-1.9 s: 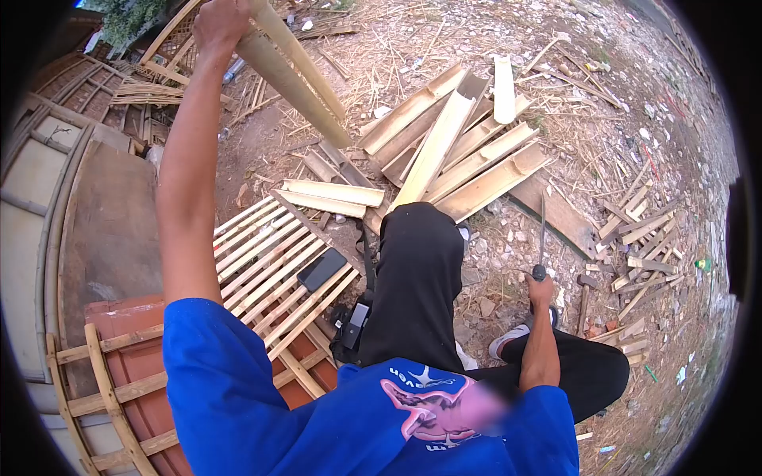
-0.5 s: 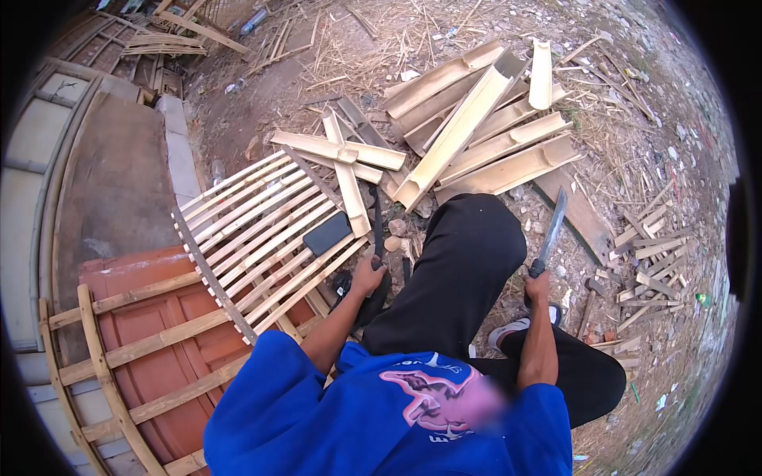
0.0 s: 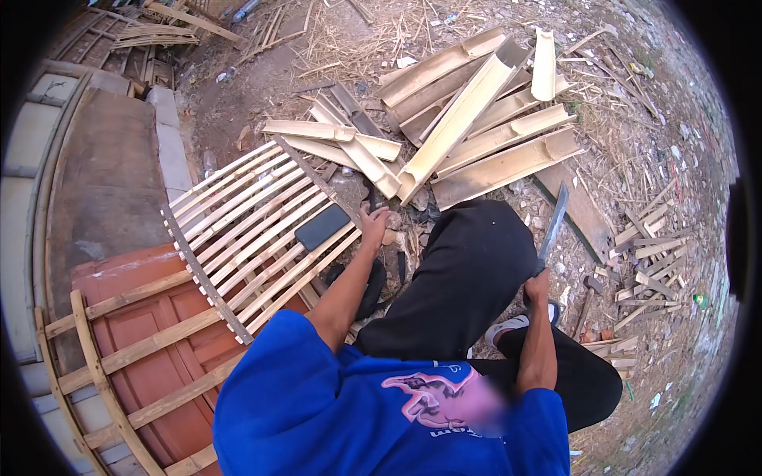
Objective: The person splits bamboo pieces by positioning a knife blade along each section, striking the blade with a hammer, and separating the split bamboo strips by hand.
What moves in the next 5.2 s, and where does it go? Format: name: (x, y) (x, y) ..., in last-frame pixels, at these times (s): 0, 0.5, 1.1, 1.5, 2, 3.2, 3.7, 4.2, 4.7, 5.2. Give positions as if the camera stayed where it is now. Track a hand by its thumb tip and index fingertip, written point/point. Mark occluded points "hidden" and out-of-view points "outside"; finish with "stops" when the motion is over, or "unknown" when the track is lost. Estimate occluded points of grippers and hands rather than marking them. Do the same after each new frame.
machete with black handle: (550, 236) (547, 233) (546, 235) (547, 233) (545, 257) (545, 257) (545, 257) (547, 239) (551, 235) (589, 290)
wide half-round bamboo section: (457, 123) (457, 123) (495, 106) (501, 102) outside (676, 313) (678, 255) (672, 212) (678, 203) (683, 218)
left hand: (388, 210)/(371, 203) (402, 240)/(400, 232) (445, 175)/(430, 162) (434, 148)/(424, 147) outside (681, 215)/(657, 209) (696, 229)/(687, 207) (694, 187)/(685, 179) (693, 176)/(679, 169) (700, 187)/(684, 181)
right hand: (529, 272)/(541, 269) (520, 271)/(538, 268) (521, 275)/(537, 272) (523, 271)/(538, 271) (549, 215)/(564, 201) (679, 273)/(683, 254) (692, 264)/(708, 267) (521, 269)/(545, 269) (521, 267)/(543, 273) (555, 316)/(562, 312)

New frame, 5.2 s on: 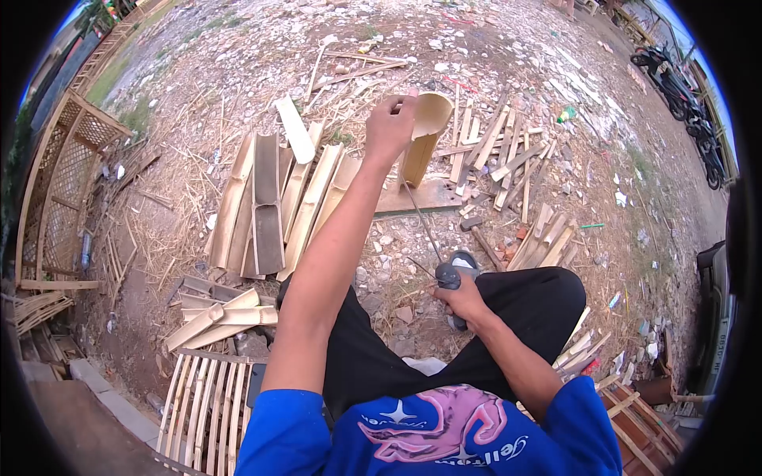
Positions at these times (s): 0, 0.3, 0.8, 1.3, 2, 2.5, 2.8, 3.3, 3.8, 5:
machete with black handle: (436, 250) (457, 285) (460, 140) (452, 141) (447, 126) (442, 117) (451, 120) (450, 118) (445, 117) (449, 121)
wide half-round bamboo section: (423, 134) (425, 138) (433, 144) (435, 145) (436, 120) (441, 109) (454, 114) (426, 108) stops
left hand: (417, 94)/(412, 104) (417, 93)/(414, 102) (429, 101)/(424, 112) (432, 104)/(429, 116) (448, 143)/(443, 149) (457, 130)/(444, 137) (464, 133)/(451, 139) (463, 139)/(450, 143) (461, 137)/(448, 139) (465, 144)/(449, 145)
right hand: (431, 292)/(437, 282) (439, 345)/(446, 329) (447, 215)/(456, 196) (437, 207)/(444, 188) (430, 173)/(446, 160) (501, 164)/(501, 147) (488, 240)/(493, 228) (425, 97)/(433, 74) (423, 96)/(433, 82) (427, 98)/(434, 84)

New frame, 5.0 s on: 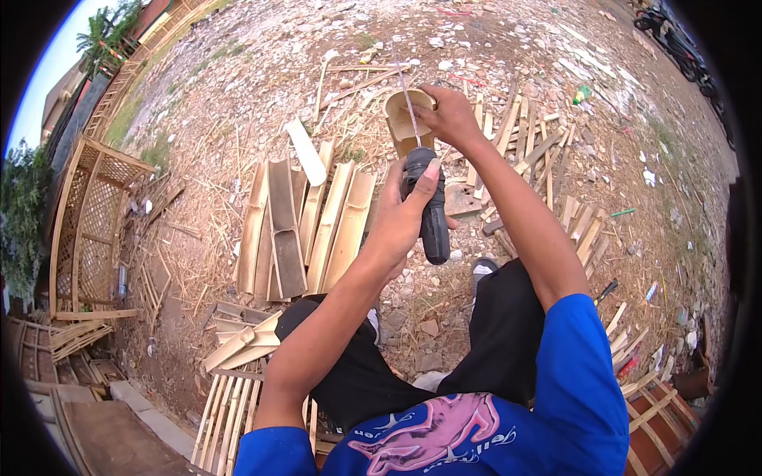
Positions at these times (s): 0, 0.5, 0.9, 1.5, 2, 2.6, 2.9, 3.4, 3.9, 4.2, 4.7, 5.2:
machete with black handle: (417, 138) (413, 138) (415, 139) (417, 141) (432, 145) (422, 141) (416, 135) (408, 138) (404, 135) stops
hammer with wooden handle: (500, 237) (500, 237) (500, 237) (500, 237) (513, 249) (502, 235) (519, 185) (435, 95) (418, 95) (401, 48) (394, 50) (403, 79)
wide half-round bamboo section: (410, 121) (409, 123) (409, 123) (409, 125) (461, 153) (418, 122) (403, 130) (391, 138) stops
right hand: (408, 109)/(416, 91) (409, 109)/(416, 90) (408, 109)/(415, 90) (408, 117)/(414, 88) (521, 276)/(530, 263) (501, 260)/(513, 253) (526, 215)/(531, 213) (487, 140)/(501, 134) (477, 123)/(489, 117) (483, 92)/(496, 80) (473, 89)/(483, 75) (470, 108)/(479, 90)

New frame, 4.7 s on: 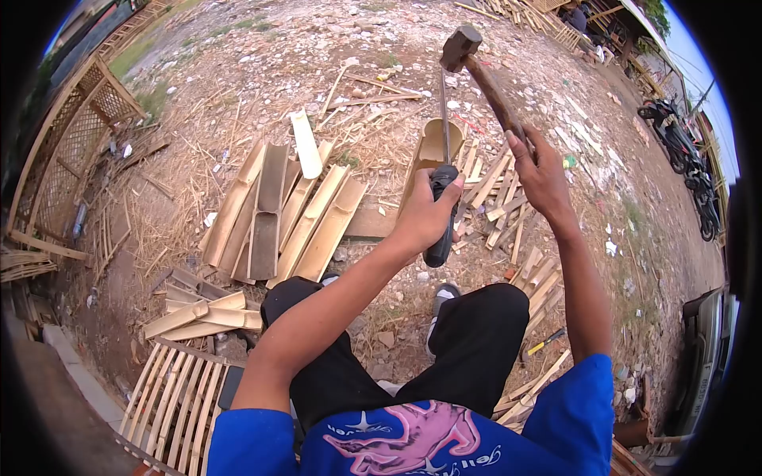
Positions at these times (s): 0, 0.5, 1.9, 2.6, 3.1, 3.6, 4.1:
hammer with wooden handle: (491, 93) (482, 113) (485, 130) (486, 87) (469, 105) (462, 124) (473, 127)
left hand: (461, 177)/(445, 179) (460, 179)/(444, 183) (446, 166)/(431, 169) (444, 167)/(429, 173) (445, 172)/(430, 179) (444, 176)/(427, 180) (439, 174)/(424, 179)
right hand: (511, 136)/(516, 128) (502, 149)/(508, 138) (505, 156)/(512, 143) (509, 110)/(513, 99) (493, 120)/(496, 106) (484, 140)/(487, 125) (487, 146)/(490, 132)

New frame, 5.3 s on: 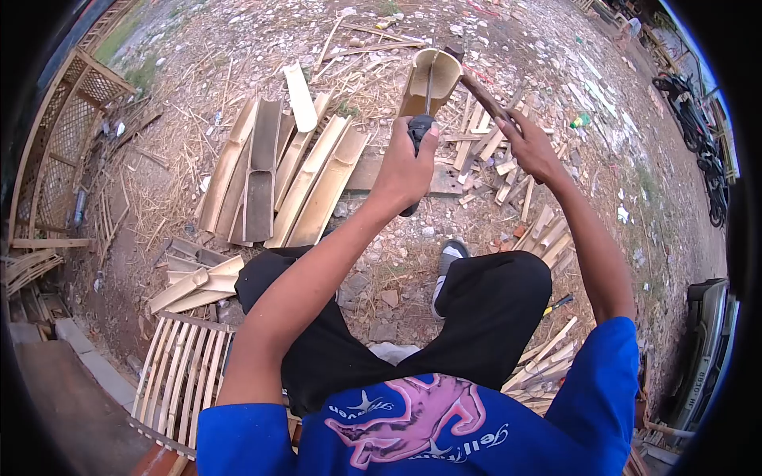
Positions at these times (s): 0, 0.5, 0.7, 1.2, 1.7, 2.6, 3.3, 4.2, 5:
machete with black handle: (427, 105) (449, 111) (448, 109) (438, 111) (423, 99) (430, 124) (467, 143) (448, 131) (458, 126)
hammer with wooden handle: (485, 98) (494, 86) (496, 74) (491, 82) (547, 43) (519, 131) (555, 129) (589, 111) (532, 143)
wide half-round bamboo section: (426, 89) (437, 106) (435, 104) (423, 103) (431, 82) (449, 134) (481, 147) (464, 140) (473, 136)
left hand: (441, 131)/(420, 127) (455, 140)/(433, 134) (456, 139)/(434, 130) (444, 146)/(423, 136) (431, 126)/(411, 122) (387, 169)/(386, 133) (419, 184)/(418, 152) (396, 171)/(397, 132) (414, 165)/(412, 135)
right hand: (501, 121)/(506, 116) (511, 111)/(515, 107) (515, 102)/(520, 98) (507, 111)/(515, 118) (560, 74)/(552, 87) (532, 171)/(539, 174) (566, 169)/(570, 178) (590, 159)/(581, 164) (539, 180)/(545, 183)

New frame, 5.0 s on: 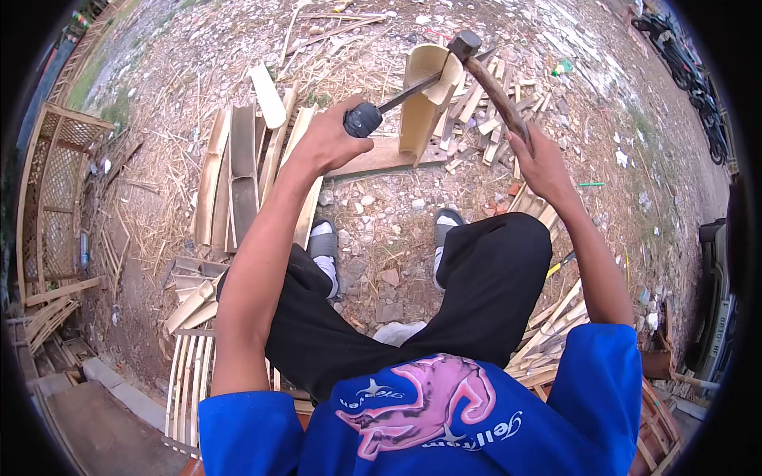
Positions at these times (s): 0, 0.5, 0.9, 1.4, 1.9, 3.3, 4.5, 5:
machete with black handle: (407, 93) (400, 99) (403, 97) (394, 110) (396, 94) (398, 124) (407, 139) (420, 147)
hammer with wooden handle: (495, 94) (484, 98) (542, 40) (491, 103) (495, 198) hidden hidden hidden
wide half-round bamboo section: (426, 99) (417, 101) (420, 97) (411, 103) (402, 75) (382, 101) (394, 106) (402, 106)
left hand: (368, 142)/(363, 112) (365, 152)/(357, 118) (372, 157)/(364, 123) (375, 162)/(365, 136) (414, 145)/(384, 122) (383, 66)/(354, 48) (389, 71)/(369, 61) (394, 74)/(378, 63)
right hand: (509, 132)/(519, 135) (499, 127)/(510, 130) (533, 80)/(527, 94) (498, 138)/(505, 143) (491, 218)/(494, 220) (410, 181)/(416, 164) (428, 190)/(434, 157) (435, 191)/(442, 183)

